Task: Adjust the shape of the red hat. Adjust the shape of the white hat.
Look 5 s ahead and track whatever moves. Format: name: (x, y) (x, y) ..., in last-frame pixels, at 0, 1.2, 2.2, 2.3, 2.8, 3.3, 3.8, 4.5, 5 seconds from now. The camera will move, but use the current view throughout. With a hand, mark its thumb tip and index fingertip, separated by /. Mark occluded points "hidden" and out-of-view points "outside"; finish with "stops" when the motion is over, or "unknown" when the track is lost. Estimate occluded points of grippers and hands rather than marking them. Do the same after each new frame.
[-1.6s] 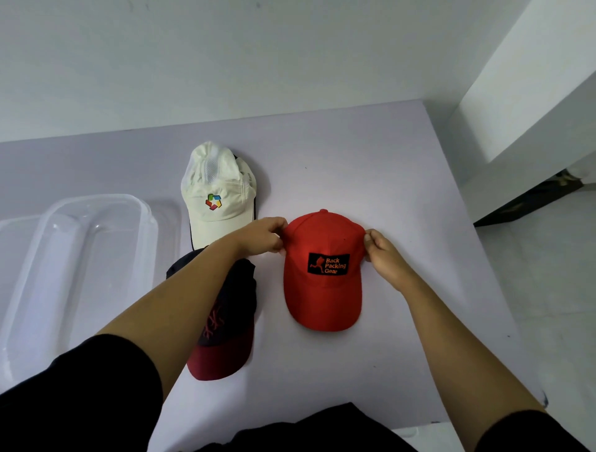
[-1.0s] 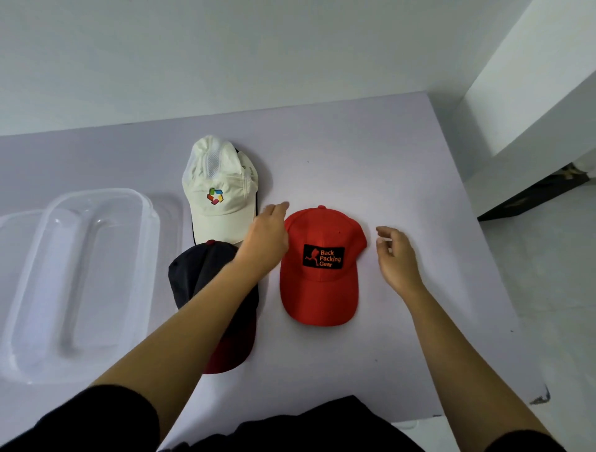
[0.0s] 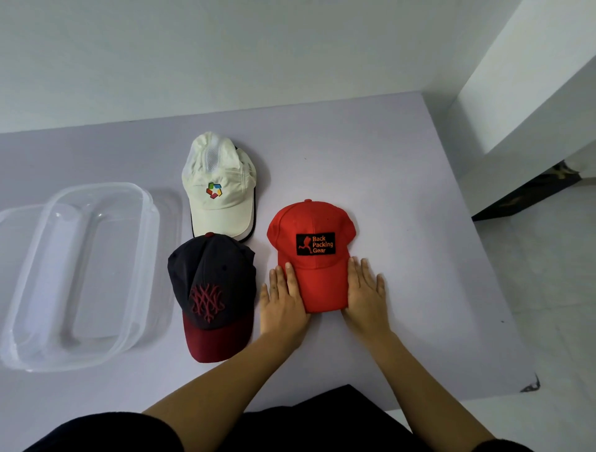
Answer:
red cap with black logo patch: (313, 252) (322, 243) (318, 257) (318, 257) (319, 261) (322, 260) (319, 251) stops
left hand: (302, 294)/(281, 263) (313, 287)/(298, 249) (289, 298)/(284, 252) (292, 274)/(281, 239) (287, 228)/(296, 233) (289, 228)/(286, 217) (206, 183)/(190, 156) (215, 199)/(215, 163) (207, 172)/(202, 179)
right hand: (344, 291)/(353, 261) (320, 286)/(338, 253) (364, 306)/(359, 262) (366, 276)/(362, 249) (349, 235)/(342, 236) (356, 226)/(350, 227) (298, 194)/(292, 181) (226, 219)/(232, 154) (215, 194)/(234, 174)

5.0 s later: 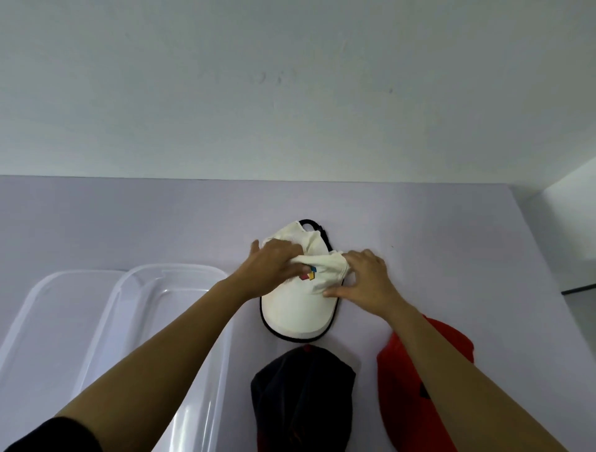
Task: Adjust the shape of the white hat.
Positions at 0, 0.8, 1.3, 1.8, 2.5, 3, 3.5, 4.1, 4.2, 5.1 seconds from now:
white cap with colorful logo: (302, 280) (320, 260) (322, 264) (314, 256) (332, 241) (307, 226) (333, 243) (332, 295) (330, 301) (324, 268)
left hand: (313, 267)/(298, 268) (315, 222)/(300, 213) (299, 264)/(300, 250) (277, 253)/(299, 254) (306, 281)/(297, 230) (283, 282)/(284, 229) (303, 301)/(286, 249) (299, 343)/(292, 281) (295, 347)/(288, 283) (301, 313)/(291, 266)
right hand: (319, 294)/(332, 265) (355, 227)/(335, 240) (345, 254)/(359, 252) (357, 257)/(346, 252) (343, 251)/(361, 241) (326, 297)/(346, 235) (341, 316)/(368, 258) (335, 349)/(363, 284) (332, 356)/(364, 290) (342, 315)/(357, 258)

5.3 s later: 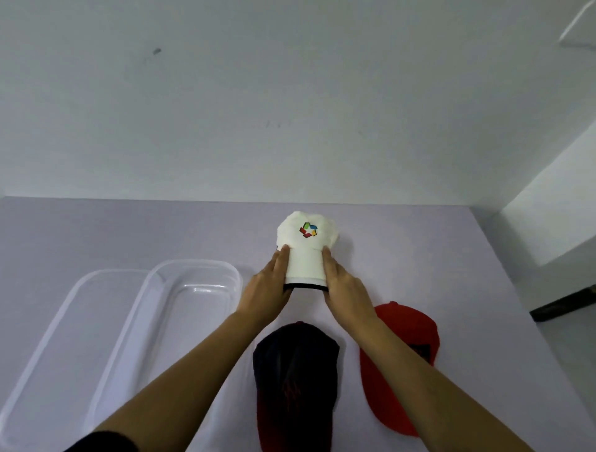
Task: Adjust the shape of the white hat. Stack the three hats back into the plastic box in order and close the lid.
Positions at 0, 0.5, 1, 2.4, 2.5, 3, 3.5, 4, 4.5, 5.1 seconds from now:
red cap with black logo patch: (402, 359) (402, 359) (402, 359) (402, 359) (402, 359) (402, 359) (402, 359) (402, 359) (405, 363) (405, 371)
white cap with colorful logo: (306, 248) (299, 272) (295, 272) (295, 277) (295, 278) (297, 280) stops
left hand: (291, 282)/(284, 246) (277, 310)/(284, 267) (280, 253)/(286, 242) (292, 251)/(285, 259) (292, 251)/(287, 256) (288, 258)/(273, 264) (268, 261)/(274, 259) (275, 244)/(282, 232) (386, 315)/(377, 323) (372, 317)/(377, 329)
right hand: (320, 281)/(324, 243) (330, 313)/(314, 270) (316, 254)/(320, 248) (312, 252)/(314, 254) (311, 252)/(313, 256) (316, 256)/(322, 266) (320, 265)/(320, 259) (371, 262)/(365, 251) (431, 325)/(426, 325) (433, 328)/(438, 341)

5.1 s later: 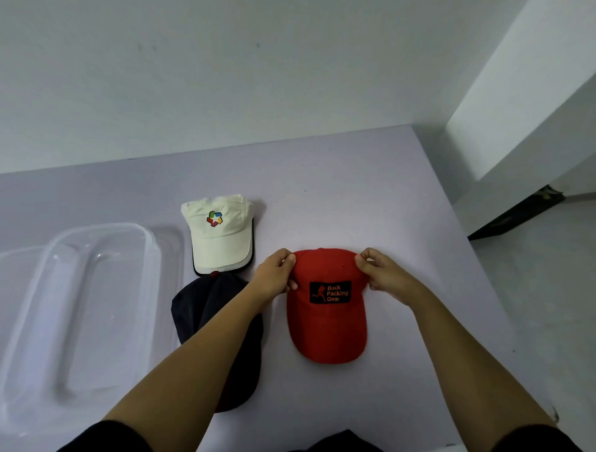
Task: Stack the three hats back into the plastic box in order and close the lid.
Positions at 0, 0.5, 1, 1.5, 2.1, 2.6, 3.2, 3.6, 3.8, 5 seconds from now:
dark cap with maroon brim: (228, 340) (228, 340) (224, 336) (229, 342) (234, 326) (224, 336) (194, 346) (77, 375) outside (76, 348)
left hand: (291, 255)/(297, 266) (278, 247)/(274, 239) (188, 295)/(171, 292) (173, 309)/(190, 323) (163, 265)/(192, 285) (188, 266)/(212, 266) (153, 264)/(177, 271) (54, 329)/(97, 294) outside/(19, 307) (83, 307)/(97, 266)
right hand: (354, 257)/(359, 268) (357, 244)/(366, 236) (244, 311)/(258, 290) (246, 311)/(245, 308) (269, 283)/(254, 278) (261, 284)/(248, 284) (236, 283)/(227, 289) (140, 300)/(117, 303) (80, 315)/(71, 314) (127, 350)/(146, 329)

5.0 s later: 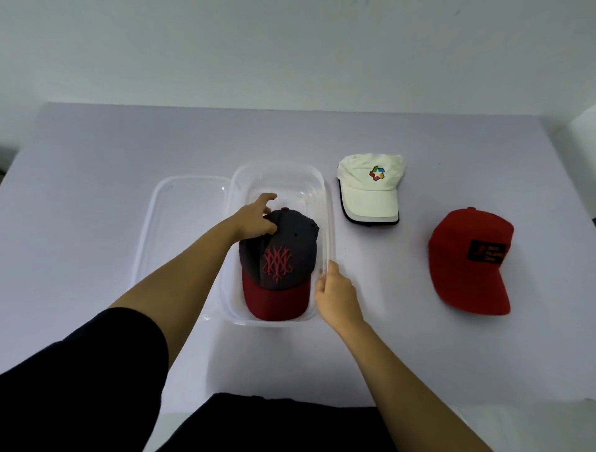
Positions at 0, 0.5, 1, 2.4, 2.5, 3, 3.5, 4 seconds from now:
red cap with black logo patch: (471, 258) (471, 258) (467, 261) (260, 137) (262, 137) (279, 206) stops
dark cap with maroon brim: (277, 264) (291, 260) (291, 260) (272, 265) (270, 264) (268, 266) (275, 267) (276, 269)
left hand: (274, 232)/(276, 199) (395, 189)/(396, 168) (497, 235)/(469, 224) (250, 134)/(255, 131) (253, 136)/(258, 133) (272, 216)/(269, 221) (272, 205)/(262, 197) (249, 226)/(241, 223)
right hand: (321, 273)/(326, 260) (427, 265)/(455, 244) (455, 294)/(499, 269) (263, 277)/(289, 205) (263, 278)/(286, 206) (262, 290)/(284, 225) (279, 240)/(305, 208) (287, 240)/(306, 222)

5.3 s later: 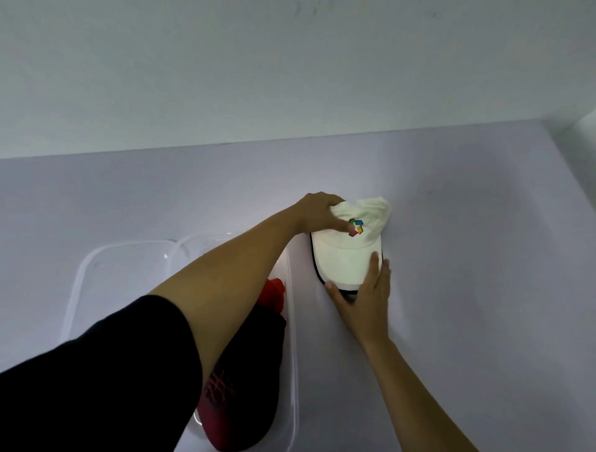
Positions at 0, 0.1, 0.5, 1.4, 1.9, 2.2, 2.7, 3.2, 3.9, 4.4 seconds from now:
red cap with black logo patch: (272, 294) (272, 294) (272, 294) (196, 308) (196, 311) (196, 303) (215, 289) stops
white cap with colorful logo: (350, 243) (351, 244) (347, 220) (211, 240) (228, 267) (246, 263) (232, 250) (223, 253) stops
dark cap with maroon brim: (242, 377) (242, 377) (242, 377) (217, 384) stops
clear plastic lid: (121, 284) (121, 284) (121, 284) (121, 284) (121, 284) (121, 284) (121, 284) (121, 284) (117, 347) (4, 338)
left hand: (357, 229)/(350, 214) (358, 230)/(348, 226) (350, 209)/(319, 204) (189, 241)/(190, 250) (223, 271)/(201, 276) (214, 269)/(213, 282) (205, 249)/(205, 248) (192, 291)/(185, 263) (83, 350)/(49, 368) outside
right hand: (326, 282)/(375, 252) (327, 282)/(374, 253) (334, 272)/(396, 244) (204, 391)/(212, 302) (204, 395)/(221, 301) (207, 389)/(219, 291) (262, 252)/(265, 236) (227, 313)/(239, 269) (279, 345)/(293, 316) (287, 340)/(294, 317)

